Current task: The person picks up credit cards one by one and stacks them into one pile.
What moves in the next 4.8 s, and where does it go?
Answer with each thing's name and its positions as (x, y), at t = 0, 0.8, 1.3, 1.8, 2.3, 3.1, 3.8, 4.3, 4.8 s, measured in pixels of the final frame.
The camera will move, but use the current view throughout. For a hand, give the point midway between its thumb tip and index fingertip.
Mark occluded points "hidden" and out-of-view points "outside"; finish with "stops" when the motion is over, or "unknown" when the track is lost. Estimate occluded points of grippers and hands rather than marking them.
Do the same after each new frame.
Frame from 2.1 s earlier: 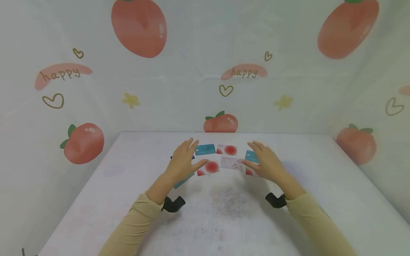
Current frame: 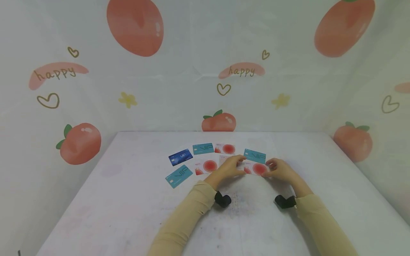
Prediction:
white card with red circles: (255, 169) (255, 169) (255, 168) (256, 168) (255, 166) (247, 164) (238, 166) (229, 168) (223, 172)
left hand: (245, 167) (247, 166) (248, 167) (248, 165) (247, 162) (237, 161) (227, 164) (218, 167) (212, 171)
right hand: (264, 172) (264, 172) (264, 172) (265, 171) (264, 169) (255, 166) (246, 167) (238, 169) (232, 173)

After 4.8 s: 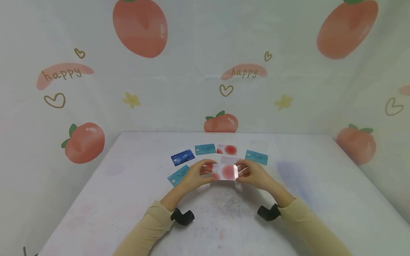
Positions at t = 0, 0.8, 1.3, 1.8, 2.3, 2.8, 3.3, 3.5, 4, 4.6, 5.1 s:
white card with red circles: (225, 172) (223, 181) (223, 188) stops
left hand: (214, 171) (211, 182) (213, 187) (214, 190) (214, 191) (213, 190) (213, 190) (213, 190) (211, 187) (212, 176) (218, 164)
right hand: (234, 174) (232, 183) (232, 190) (232, 192) (232, 192) (233, 193) (232, 193) (232, 192) (234, 189) (237, 181) (241, 173)

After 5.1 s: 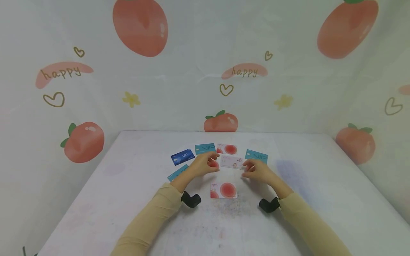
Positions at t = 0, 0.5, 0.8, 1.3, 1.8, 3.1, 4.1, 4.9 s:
left hand: (218, 164) (222, 159) (223, 159) (225, 160) (224, 160) (227, 157) (225, 157) (222, 161)
right hand: (241, 172) (241, 166) (240, 165) (240, 164) (240, 164) (243, 161) (245, 161) (243, 165)

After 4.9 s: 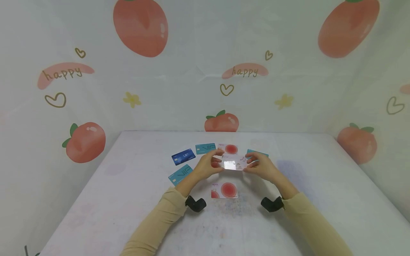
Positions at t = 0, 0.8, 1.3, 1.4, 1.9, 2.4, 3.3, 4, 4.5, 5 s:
pale pink floral card: (234, 163) (232, 165) (230, 167) (230, 167) (229, 170) (226, 173) (223, 176) (223, 179) (223, 183) (224, 186)
left hand: (223, 161) (220, 165) (218, 167) (218, 167) (216, 169) (215, 171) (212, 174) (212, 179) (212, 182) (213, 185)
right hand: (244, 165) (241, 169) (239, 170) (239, 170) (237, 173) (235, 174) (233, 177) (233, 181) (233, 184) (232, 187)

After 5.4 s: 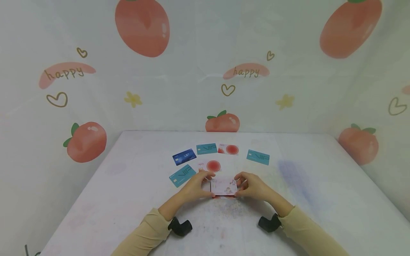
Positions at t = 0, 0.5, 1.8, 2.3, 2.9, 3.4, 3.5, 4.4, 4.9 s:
left hand: (214, 186) (214, 189) (214, 191) (214, 191) (214, 191) (214, 190) (214, 190) (218, 180) (227, 170)
right hand: (233, 189) (233, 191) (234, 193) (234, 193) (234, 193) (234, 193) (234, 192) (241, 181) (251, 172)

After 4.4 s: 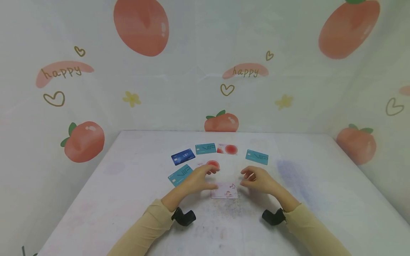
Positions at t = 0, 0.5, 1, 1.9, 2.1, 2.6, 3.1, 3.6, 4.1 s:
left hand: (217, 180) (226, 170) (235, 161) (246, 157) (247, 157) (248, 157) (249, 157) (247, 154) (242, 156)
right hand: (240, 181) (250, 172) (260, 166) (265, 159) (265, 159) (265, 160) (265, 159) (265, 157) (262, 157)

